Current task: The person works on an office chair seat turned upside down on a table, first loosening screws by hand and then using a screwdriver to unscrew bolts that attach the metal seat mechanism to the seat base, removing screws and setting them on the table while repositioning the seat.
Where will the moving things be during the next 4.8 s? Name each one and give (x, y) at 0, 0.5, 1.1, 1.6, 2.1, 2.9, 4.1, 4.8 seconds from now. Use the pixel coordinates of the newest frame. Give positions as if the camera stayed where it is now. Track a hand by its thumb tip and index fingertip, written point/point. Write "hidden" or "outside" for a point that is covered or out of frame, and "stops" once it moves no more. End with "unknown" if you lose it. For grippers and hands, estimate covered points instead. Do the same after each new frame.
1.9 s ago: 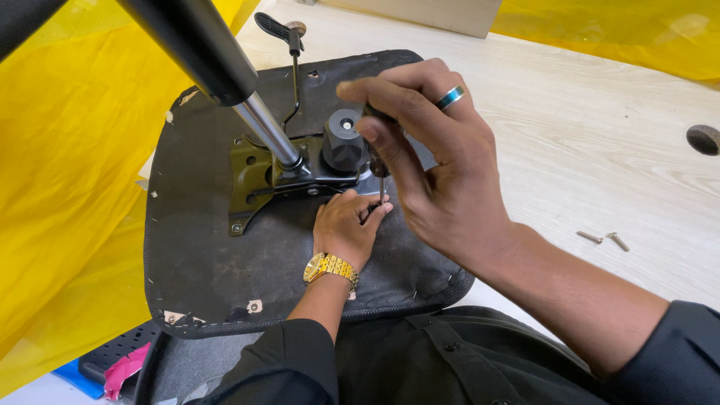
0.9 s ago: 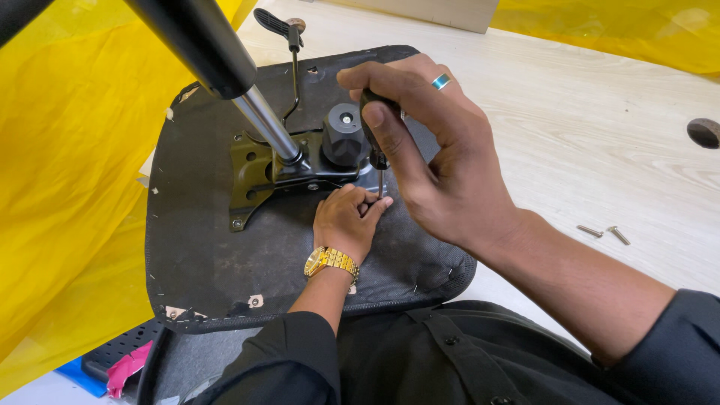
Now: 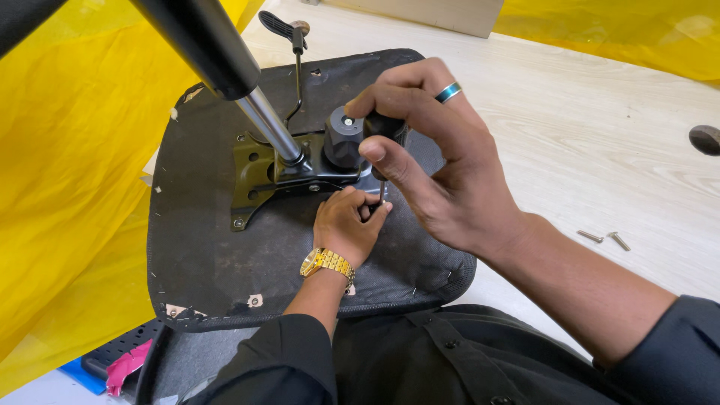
black-handled screwdriver: (384, 152) (391, 154) (370, 163) (353, 150) (364, 144) (379, 140) (373, 176) (377, 178)
right hand: (364, 153)/(358, 113) (381, 108)/(364, 90) (365, 141)/(340, 113) (335, 168)/(326, 129) (340, 156)/(331, 123) (354, 148)/(351, 108) (364, 151)/(344, 117) (364, 149)/(350, 116)

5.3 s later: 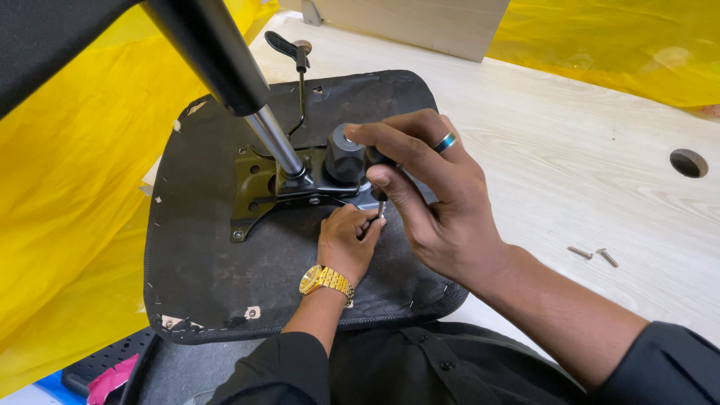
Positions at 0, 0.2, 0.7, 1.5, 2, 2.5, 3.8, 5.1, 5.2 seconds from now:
black-handled screwdriver: (379, 189) (382, 160) (362, 167) (359, 173) (350, 191) (352, 183) (346, 164) (339, 184) (356, 180)
left hand: (384, 223)/(380, 217) (383, 222)/(378, 217) (378, 219)/(371, 218) (384, 218)/(375, 219) (394, 198)/(402, 188) (385, 216)/(380, 208) (381, 217)/(370, 223) (379, 226)/(370, 228) (378, 226)/(373, 221)
right hand: (360, 171)/(352, 128) (364, 167)/(361, 130) (348, 181)/(343, 149) (356, 179)/(334, 150) (332, 194)/(319, 169) (337, 190)/(324, 164) (329, 171)/(324, 139) (336, 179)/(318, 167) (333, 190)/(335, 159)

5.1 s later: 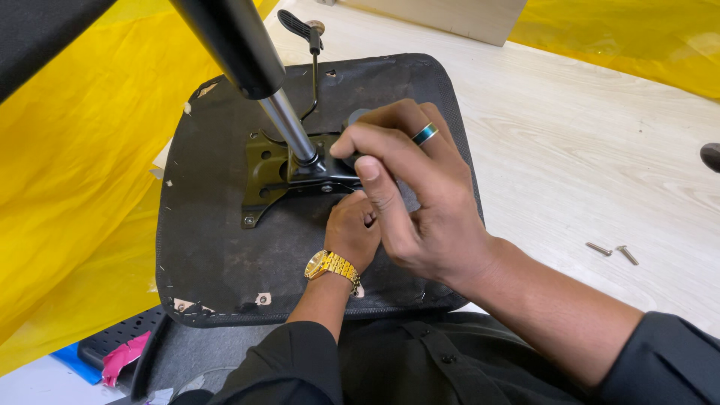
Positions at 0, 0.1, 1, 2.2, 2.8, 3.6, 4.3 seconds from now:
black-handled screwdriver: (357, 163) (375, 159) (362, 158) (379, 130) (366, 165) (394, 157) (385, 168)
left hand: (390, 212)/(380, 214) (389, 212)/(384, 207) (387, 209)/(377, 214) (391, 211)/(390, 202) (389, 208)/(383, 206) (395, 208)/(388, 203) (392, 206)/(380, 210)
right hand: (354, 158)/(336, 145) (351, 169)/(354, 137) (341, 170)/(337, 141) (369, 135)/(355, 108) (335, 181)/(335, 149) (383, 147)/(368, 116) (376, 146)/(351, 121)

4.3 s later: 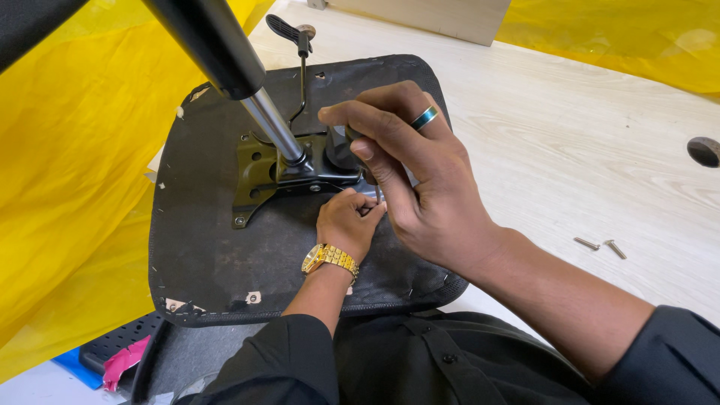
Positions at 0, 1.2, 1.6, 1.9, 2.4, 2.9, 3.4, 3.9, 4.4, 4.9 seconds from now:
black-handled screwdriver: (369, 166) (365, 147) (375, 162) (374, 162) (341, 158) (347, 156) (358, 149) (363, 148) (359, 145) (360, 173)
right hand: (360, 145)/(334, 121) (345, 152)/(338, 127) (359, 138)/(354, 109) (363, 123)/(352, 108) (335, 155)/(316, 136) (326, 171)/(321, 136) (347, 154)/(334, 131) (335, 159)/(334, 123) (334, 153)/(333, 113) (346, 138)/(332, 116)

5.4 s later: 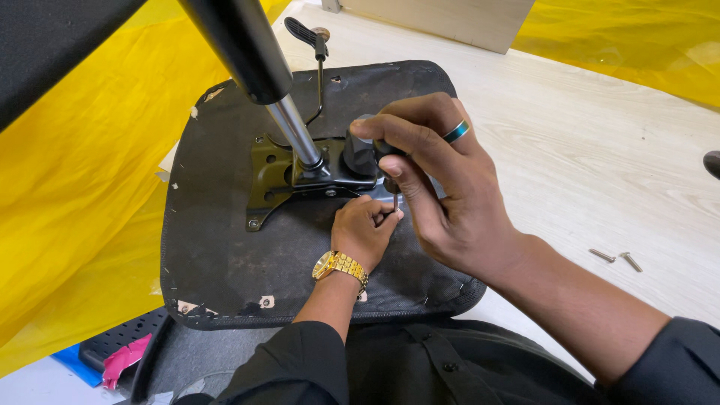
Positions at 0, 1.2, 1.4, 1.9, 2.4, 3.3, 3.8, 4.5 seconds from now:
black-handled screwdriver: (391, 178) (407, 159) (420, 157) (419, 160) (412, 161) (484, 138) (457, 181) (426, 218)
right hand: (386, 162)/(370, 134) (375, 163)/(382, 116) (415, 136)/(414, 84) (417, 126)/(408, 94) (389, 160)/(389, 130) (539, 72)/(561, 42) (473, 115)/(478, 104) (429, 164)/(431, 157)

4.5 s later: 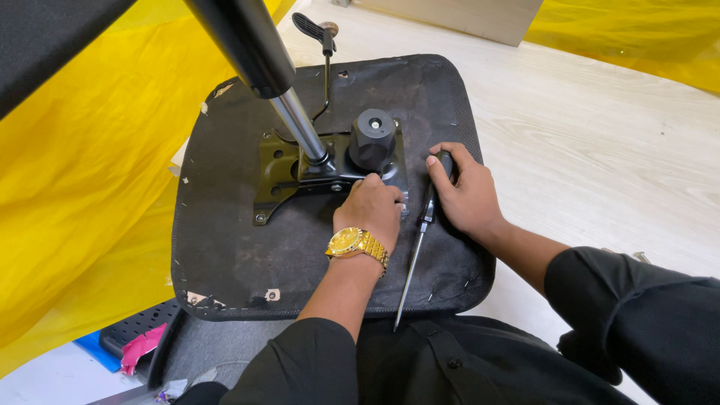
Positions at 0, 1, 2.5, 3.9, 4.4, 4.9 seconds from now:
right hand: (430, 159)/(433, 151) (421, 168)/(427, 158) (419, 171)/(425, 161) stops

